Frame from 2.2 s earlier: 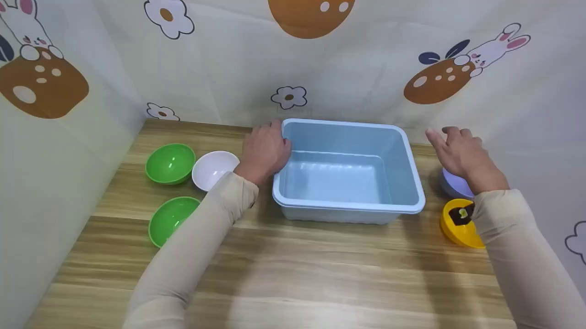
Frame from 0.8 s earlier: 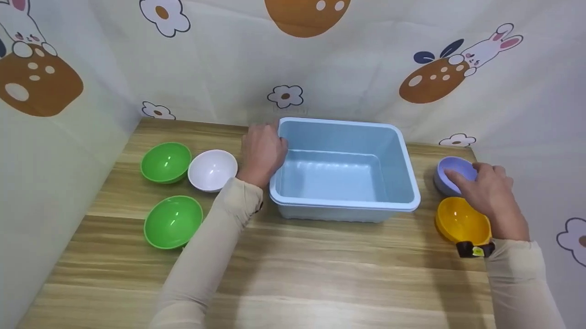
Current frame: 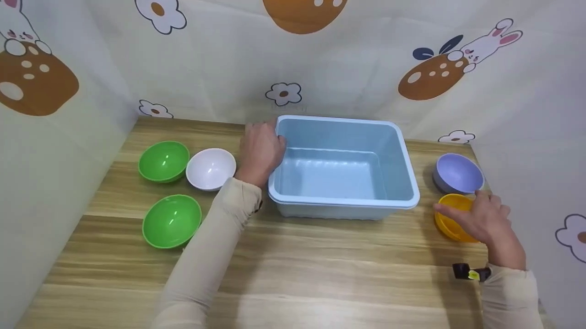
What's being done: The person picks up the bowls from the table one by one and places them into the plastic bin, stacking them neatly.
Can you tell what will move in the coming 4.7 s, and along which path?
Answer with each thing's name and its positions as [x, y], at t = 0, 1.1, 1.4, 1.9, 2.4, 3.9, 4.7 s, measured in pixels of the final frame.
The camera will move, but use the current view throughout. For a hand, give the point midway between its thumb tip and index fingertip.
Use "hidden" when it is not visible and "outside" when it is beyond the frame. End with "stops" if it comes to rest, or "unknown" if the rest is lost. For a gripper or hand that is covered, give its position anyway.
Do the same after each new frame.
yellow bowl: [460, 218] [460, 216] [459, 215] [461, 203] [466, 183] [435, 135] [398, 123]
right hand: [455, 202] [449, 212] [449, 210] [455, 198] [460, 178] [425, 129] [382, 122]

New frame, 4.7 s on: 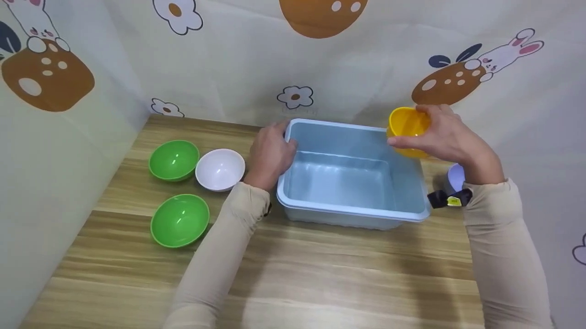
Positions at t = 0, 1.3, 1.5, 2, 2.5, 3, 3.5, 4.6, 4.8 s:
yellow bowl: [412, 132] [363, 142] [358, 145] [345, 149] [336, 163] [336, 165] [336, 172] stops
right hand: [395, 130] [350, 142] [345, 145] [333, 154] [324, 168] [323, 168] [325, 177] stops

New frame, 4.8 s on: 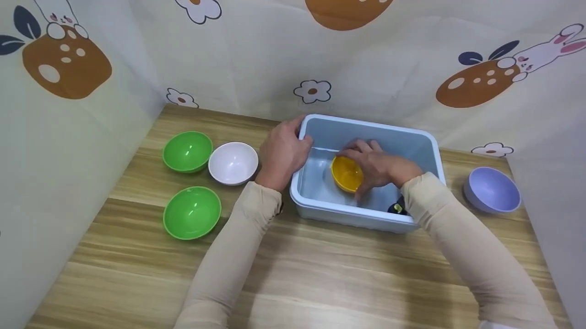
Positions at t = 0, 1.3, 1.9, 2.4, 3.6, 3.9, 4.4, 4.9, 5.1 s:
right hand: [341, 179] [351, 145] [390, 121] [437, 107] [479, 135] [482, 143] [484, 155] [487, 168] [486, 171]

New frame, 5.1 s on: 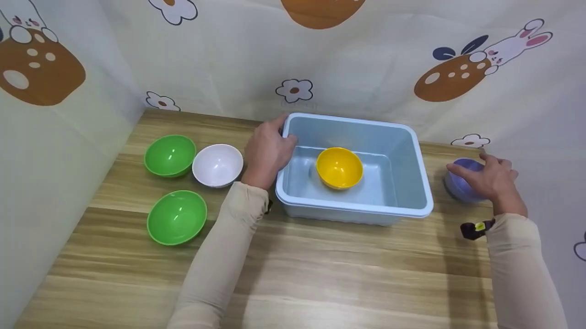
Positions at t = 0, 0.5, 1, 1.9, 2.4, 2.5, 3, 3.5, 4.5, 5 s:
purple bowl: [470, 181] [470, 181] [469, 179] [468, 176] [467, 162] [467, 160] [472, 149] [472, 133] [438, 117] [412, 120]
right hand: [465, 162] [463, 169] [463, 173] [464, 171] [461, 159] [462, 158] [468, 143] [469, 126] [430, 111] [403, 115]

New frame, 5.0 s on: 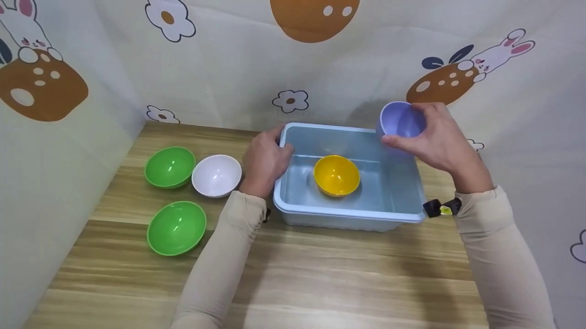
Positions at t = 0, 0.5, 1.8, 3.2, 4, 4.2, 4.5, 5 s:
purple bowl: [403, 127] [388, 133] [352, 148] [341, 164] [338, 171] stops
right hand: [395, 123] [379, 130] [342, 150] [330, 165] [329, 174] [329, 174] [330, 175] [335, 178]

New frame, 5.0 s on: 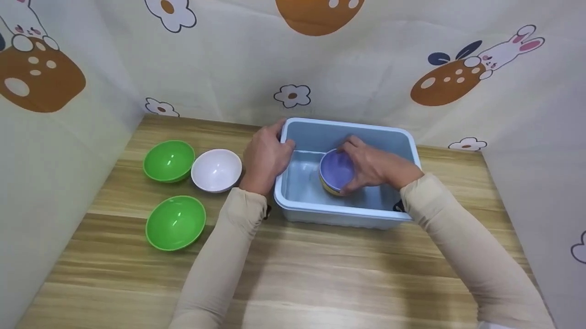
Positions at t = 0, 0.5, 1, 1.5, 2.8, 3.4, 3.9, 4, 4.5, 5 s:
left hand: [284, 132] [283, 133] [283, 132] [284, 130] [225, 135] [200, 163] [187, 181] [184, 186] [187, 198] [189, 207]
right hand: [336, 175] [335, 175] [334, 175] [334, 173] [385, 125] [409, 140] [407, 154] stops

